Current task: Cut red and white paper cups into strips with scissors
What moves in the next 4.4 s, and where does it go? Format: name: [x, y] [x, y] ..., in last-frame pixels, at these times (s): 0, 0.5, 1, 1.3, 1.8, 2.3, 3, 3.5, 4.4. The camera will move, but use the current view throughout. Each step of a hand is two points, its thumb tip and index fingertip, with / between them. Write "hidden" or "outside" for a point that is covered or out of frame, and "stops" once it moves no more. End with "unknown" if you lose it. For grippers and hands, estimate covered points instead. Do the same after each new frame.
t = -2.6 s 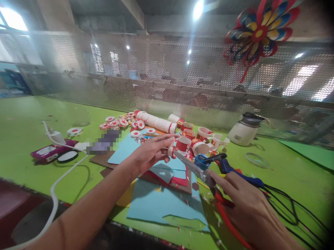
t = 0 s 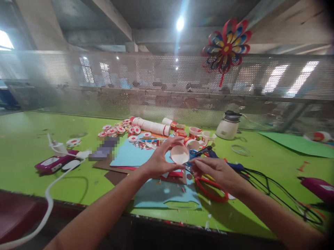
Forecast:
white round paper cup bottom: [180, 157] [181, 159] [184, 164] [180, 162] [154, 154] [153, 160] [152, 159] [152, 159] hidden
thin paper cup ring: [180, 150] [181, 153] [184, 160] [180, 157] [198, 148] [205, 152] [200, 149] hidden hidden
left hand: [185, 168]/[183, 139] [186, 172]/[187, 142] [185, 179]/[191, 153] [184, 173]/[187, 158] [154, 160]/[155, 150] [154, 156]/[154, 149] [148, 133]/[147, 141] [159, 139]/[159, 138] [163, 148]/[166, 148]
right hand: [196, 163]/[189, 168] [188, 154]/[183, 161] [190, 160]/[185, 167] [189, 159]/[185, 170] [202, 151]/[198, 157] [215, 142]/[210, 147] [220, 141]/[210, 147] [230, 134]/[224, 132] [215, 135]/[214, 132]

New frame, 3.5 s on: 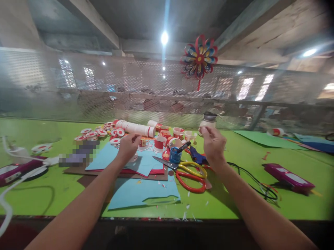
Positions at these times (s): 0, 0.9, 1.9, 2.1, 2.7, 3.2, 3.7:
left hand: [140, 138]/[141, 137] [145, 147]/[148, 147] [152, 151]/[155, 151] [152, 149]/[155, 148] [155, 143]/[156, 143] [153, 144]/[150, 144] [153, 141]/[148, 141]
right hand: [203, 128]/[199, 128] [193, 132]/[193, 129] [163, 140]/[162, 138] [163, 141]/[162, 138] [159, 143]/[158, 141] [170, 139]/[167, 142] [197, 180]/[180, 167]

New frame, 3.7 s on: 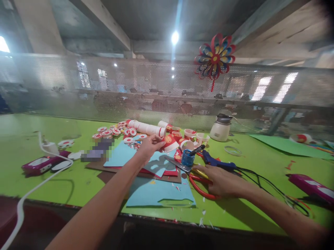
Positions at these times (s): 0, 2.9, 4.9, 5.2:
scissors with red and yellow handles: [195, 178] [223, 185] stops
red and white paper cup: [169, 143] [166, 174] stops
left hand: [167, 143]/[162, 142] [171, 164]/[176, 164] stops
right hand: [213, 185]/[193, 171] [218, 196]/[207, 182] [216, 195]/[205, 179] [217, 196]/[205, 179]

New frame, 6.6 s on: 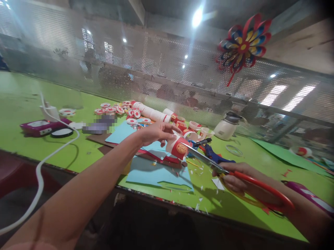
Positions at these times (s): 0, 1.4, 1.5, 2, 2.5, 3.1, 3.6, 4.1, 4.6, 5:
scissors with red and yellow handles: [229, 174] [224, 184] [225, 185] [225, 188] [224, 189] [223, 187] [220, 185] stops
left hand: [177, 139]/[182, 134] [180, 137]/[184, 136] [180, 137]/[184, 135] [180, 136]/[183, 136] [181, 136]/[185, 135] [182, 137]/[188, 136] [182, 135]/[188, 135] [182, 134]/[189, 133] [182, 135]/[189, 134] [183, 135]/[190, 135]
right hand: [221, 180]/[219, 183] [214, 185]/[208, 180] [215, 186]/[208, 183] [213, 186]/[208, 183] [215, 187]/[208, 181] [213, 187]/[206, 182] [210, 184]/[204, 180] [209, 185]/[202, 182] [209, 185]/[203, 182] [209, 185]/[201, 180]

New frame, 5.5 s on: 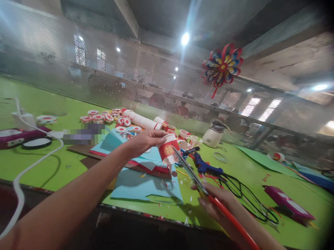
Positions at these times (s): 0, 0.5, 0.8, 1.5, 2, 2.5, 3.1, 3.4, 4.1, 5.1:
scissors with red and yellow handles: [209, 197] [214, 193] [209, 185] [205, 199] [207, 184] [194, 174] [189, 168] [189, 169] stops
red and white paper cup: [169, 150] [161, 154] [160, 155] [160, 159] [173, 144] [169, 138] [165, 137] stops
left hand: [168, 141]/[174, 137] [165, 145]/[171, 144] [166, 144]/[166, 143] [167, 149]/[168, 149] [162, 124]/[156, 138] [171, 133]/[171, 135] [167, 131]/[169, 131] [169, 131]/[170, 131] stops
right hand: [200, 200]/[191, 192] [209, 198]/[200, 194] [200, 189]/[194, 185] [199, 201]/[189, 200] [203, 180]/[193, 186] [188, 173]/[181, 175] [184, 169]/[174, 164] [184, 169]/[174, 165] [182, 168]/[173, 164] [182, 172]/[175, 171]

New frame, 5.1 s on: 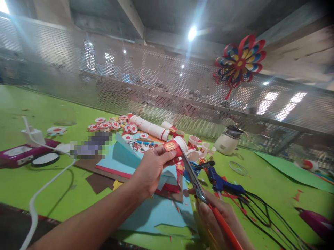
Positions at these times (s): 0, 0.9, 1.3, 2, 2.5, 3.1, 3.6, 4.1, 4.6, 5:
scissors with red and yellow handles: [205, 200] [202, 195] [207, 196] [215, 208] [202, 186] [211, 197] [208, 199] stops
red and white paper cup: [175, 149] [173, 165] stops
small red paper piece: hidden [158, 142] [166, 148] [165, 150] [169, 140] [187, 140] [180, 144] stops
left hand: [180, 152]/[182, 147] [158, 140]/[154, 143] [168, 146]/[163, 145] [167, 147]/[166, 148] [172, 138]/[168, 140] [188, 136]/[187, 140] [182, 139]/[181, 144] [182, 141]/[182, 145] [179, 139]/[178, 143] [180, 139]/[179, 143]
right hand: [198, 202]/[188, 196] [196, 186]/[197, 204] [201, 185]/[195, 201] [209, 193]/[199, 209] [196, 193]/[189, 190] [209, 207]/[194, 185] [207, 208]/[190, 189] [206, 205]/[191, 192] [206, 205]/[189, 187] [207, 208]/[191, 188]

